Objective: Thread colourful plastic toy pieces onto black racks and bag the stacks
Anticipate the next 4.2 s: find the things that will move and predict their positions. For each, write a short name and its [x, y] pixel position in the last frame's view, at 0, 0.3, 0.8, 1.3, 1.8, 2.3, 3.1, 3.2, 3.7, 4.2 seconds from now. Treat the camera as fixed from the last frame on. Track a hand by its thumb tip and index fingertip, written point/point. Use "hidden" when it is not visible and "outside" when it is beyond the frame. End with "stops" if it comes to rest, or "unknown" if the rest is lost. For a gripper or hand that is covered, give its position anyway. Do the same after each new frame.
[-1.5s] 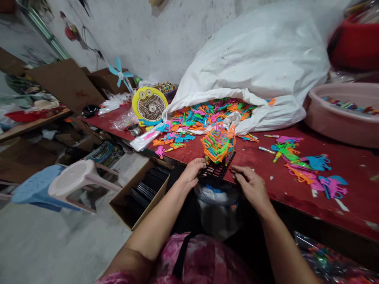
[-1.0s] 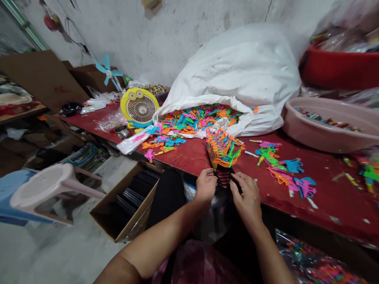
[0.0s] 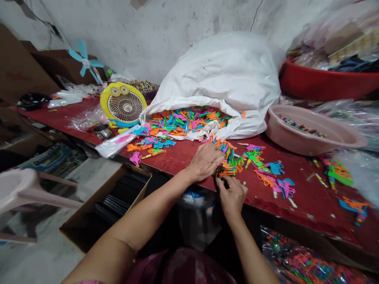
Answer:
left hand: [224, 159]/[227, 160] [222, 159]/[225, 159] [224, 160]/[224, 160] [225, 161]/[226, 160] [230, 166]/[228, 165] [225, 160]/[228, 155] [218, 178]/[209, 167] [217, 179]/[213, 172] [220, 175]/[220, 174] [225, 176]/[218, 172]
right hand: [218, 178]/[219, 179] [219, 179]/[219, 178] [220, 179]/[221, 178] [218, 178]/[220, 180] [220, 178]/[220, 181] [220, 178]/[221, 179] [227, 181]/[227, 178] [230, 181]/[230, 179] [227, 172]/[228, 168] [230, 184]/[228, 179]

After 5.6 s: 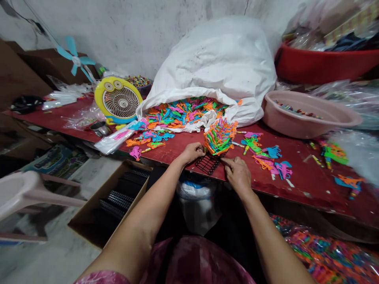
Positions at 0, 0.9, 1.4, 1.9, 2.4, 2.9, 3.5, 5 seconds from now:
blue and orange plastic toy pieces: hidden [203, 141] [189, 155] [236, 167] [249, 152] [250, 153] [250, 153] hidden
left hand: [205, 155]/[203, 153] [206, 150]/[204, 153] [198, 162]/[197, 162] [222, 178]/[223, 176] [228, 149]/[225, 146] [221, 143]/[218, 145] [203, 150]/[204, 148] [212, 158]/[210, 155]
right hand: [227, 165]/[221, 160] [218, 169]/[211, 160] [218, 170]/[209, 161] [234, 170]/[231, 171] [248, 156]/[248, 152] [220, 151]/[220, 153] [216, 150]/[218, 147] [219, 154]/[223, 149]

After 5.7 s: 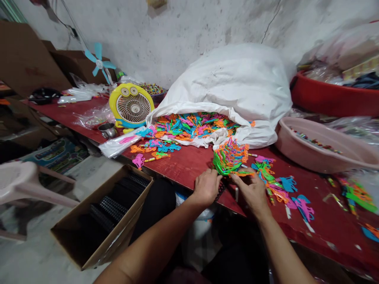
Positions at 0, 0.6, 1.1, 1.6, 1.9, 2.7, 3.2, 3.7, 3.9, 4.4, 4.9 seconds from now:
left hand: [221, 176]/[217, 177] [222, 166]/[217, 177] [220, 168]/[218, 178] [224, 168]/[223, 180] [224, 172]/[224, 180] [230, 171]/[222, 157] [233, 172]/[221, 159] [233, 170]/[222, 159] [233, 171]/[224, 156] [232, 171]/[226, 156] [231, 172]/[227, 158]

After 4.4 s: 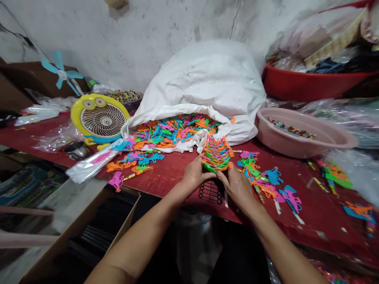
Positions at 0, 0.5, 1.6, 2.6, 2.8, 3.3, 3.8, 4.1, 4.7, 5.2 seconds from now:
blue and orange plastic toy pieces: hidden hidden hidden [247, 179] [246, 179] [249, 191] [216, 181] [226, 183] [213, 177] [210, 174]
left hand: [217, 175]/[210, 160] [216, 178]/[210, 162] [216, 174]/[207, 155] [212, 193]/[203, 173] [211, 195]/[204, 176] [193, 192]/[196, 174] stops
right hand: [219, 171]/[222, 169] [220, 176]/[223, 171] [222, 175]/[221, 173] [254, 187]/[259, 188] [256, 187]/[258, 189] [242, 199]/[241, 191] [214, 191]/[217, 190] [219, 190]/[222, 185] [209, 186]/[213, 189] [206, 183]/[213, 192]

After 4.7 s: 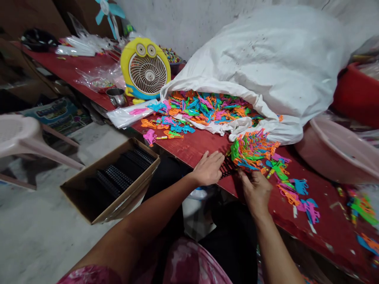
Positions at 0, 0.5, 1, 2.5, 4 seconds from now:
black rack loaded with colourful toy pieces: [248, 153] [249, 152] [246, 153] [259, 147] [251, 162]
left hand: [220, 171]/[225, 157] [220, 171]/[225, 157] [221, 171]/[225, 158] [261, 165]/[260, 151] [251, 215]/[251, 198]
right hand: [241, 171]/[242, 175] [240, 168]/[242, 178] [241, 170]/[244, 178] [237, 166]/[235, 166] [256, 177]/[253, 179]

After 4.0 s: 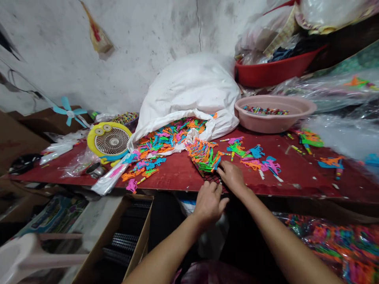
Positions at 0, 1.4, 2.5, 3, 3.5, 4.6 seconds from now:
green and orange plastic toy pieces: [310, 139] [310, 139] [307, 140] [277, 146] [243, 153] [219, 162]
left hand: [228, 200]/[222, 186] [217, 163]/[211, 145] [188, 165]/[183, 153] [190, 164]/[182, 150] [221, 155]/[224, 150] [212, 150]/[217, 152]
right hand: [218, 167]/[219, 169] [240, 167]/[236, 162] [306, 149]/[309, 151] unknown

